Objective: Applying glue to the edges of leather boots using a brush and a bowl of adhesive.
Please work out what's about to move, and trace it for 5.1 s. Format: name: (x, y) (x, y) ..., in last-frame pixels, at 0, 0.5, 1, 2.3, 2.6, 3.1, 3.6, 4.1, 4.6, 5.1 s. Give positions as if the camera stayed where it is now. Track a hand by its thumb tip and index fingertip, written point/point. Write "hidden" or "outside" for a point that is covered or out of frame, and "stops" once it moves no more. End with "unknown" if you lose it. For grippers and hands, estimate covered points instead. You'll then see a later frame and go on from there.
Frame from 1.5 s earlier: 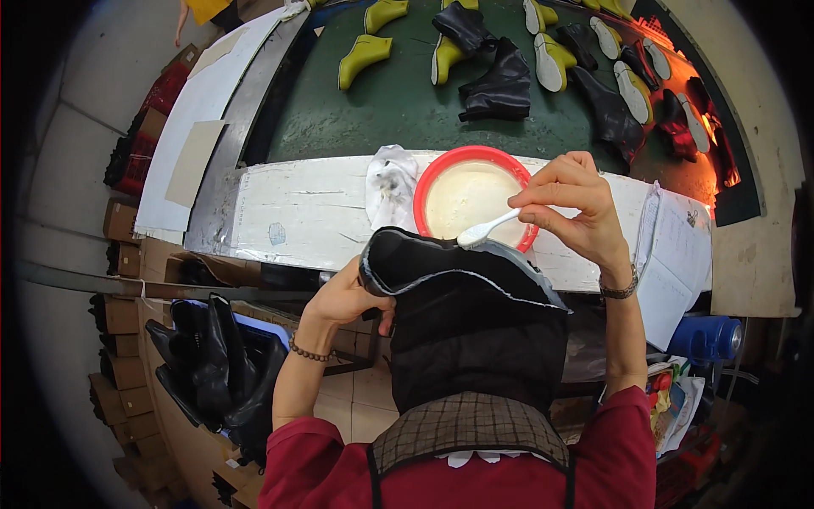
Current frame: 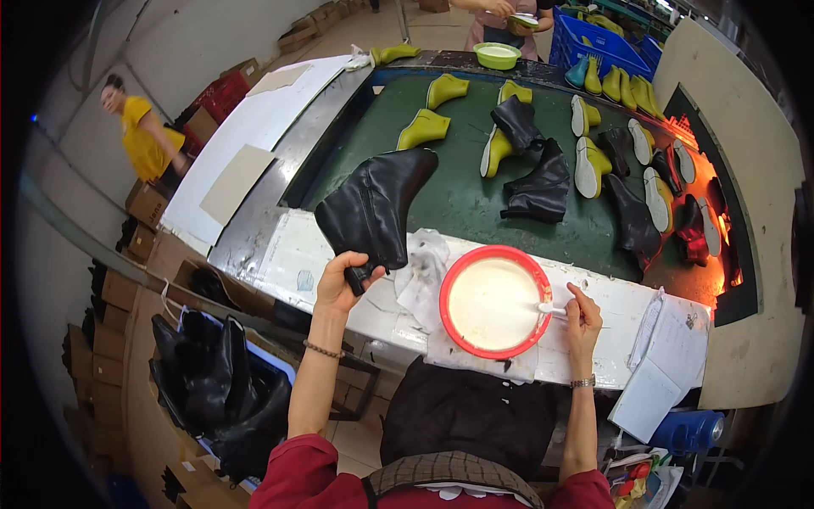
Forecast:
black leather boot: (374, 206) (431, 126) (476, 118) stops
white cloth rag: (424, 274) (424, 274) (424, 274) (507, 395) (526, 408) (506, 398) (511, 388) (466, 394) (387, 287) (402, 286)
left hand: (360, 255)/(362, 253) (426, 151)/(423, 147) (437, 190)/(438, 166) (462, 420)/(467, 366) (469, 413)/(470, 364) (512, 367)/(512, 355) (493, 358)/(488, 346) (487, 383)/(485, 364) (285, 412)/(279, 387) (229, 393)/(210, 368)
right hand: (572, 302)/(571, 289) (577, 309)/(586, 291) (583, 308)/(594, 288) (517, 412)/(515, 404) (539, 415)/(536, 408) (510, 414)/(508, 400) (514, 403)/(511, 394) (484, 404)/(479, 388) (396, 315)/(389, 286) (390, 325)/(377, 309)

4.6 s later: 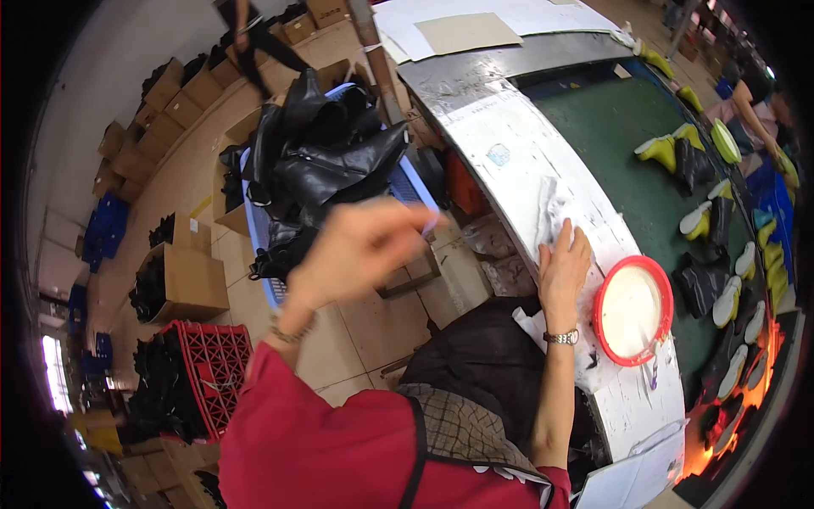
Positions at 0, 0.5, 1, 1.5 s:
white and purple toothbrush: (653, 364) (653, 364) (652, 364) (644, 348)
white cloth rag: (552, 219) (577, 229) stops
black leather boot: hidden hidden (342, 156) (492, 237)
left hand: (416, 246)/(438, 218) (350, 185)/(352, 147) (348, 159)/(352, 111) (513, 244)/(505, 196)
right hand: (547, 246)/(566, 220) (545, 250)/(550, 228) (653, 374)/(662, 366) (645, 372)/(654, 367)

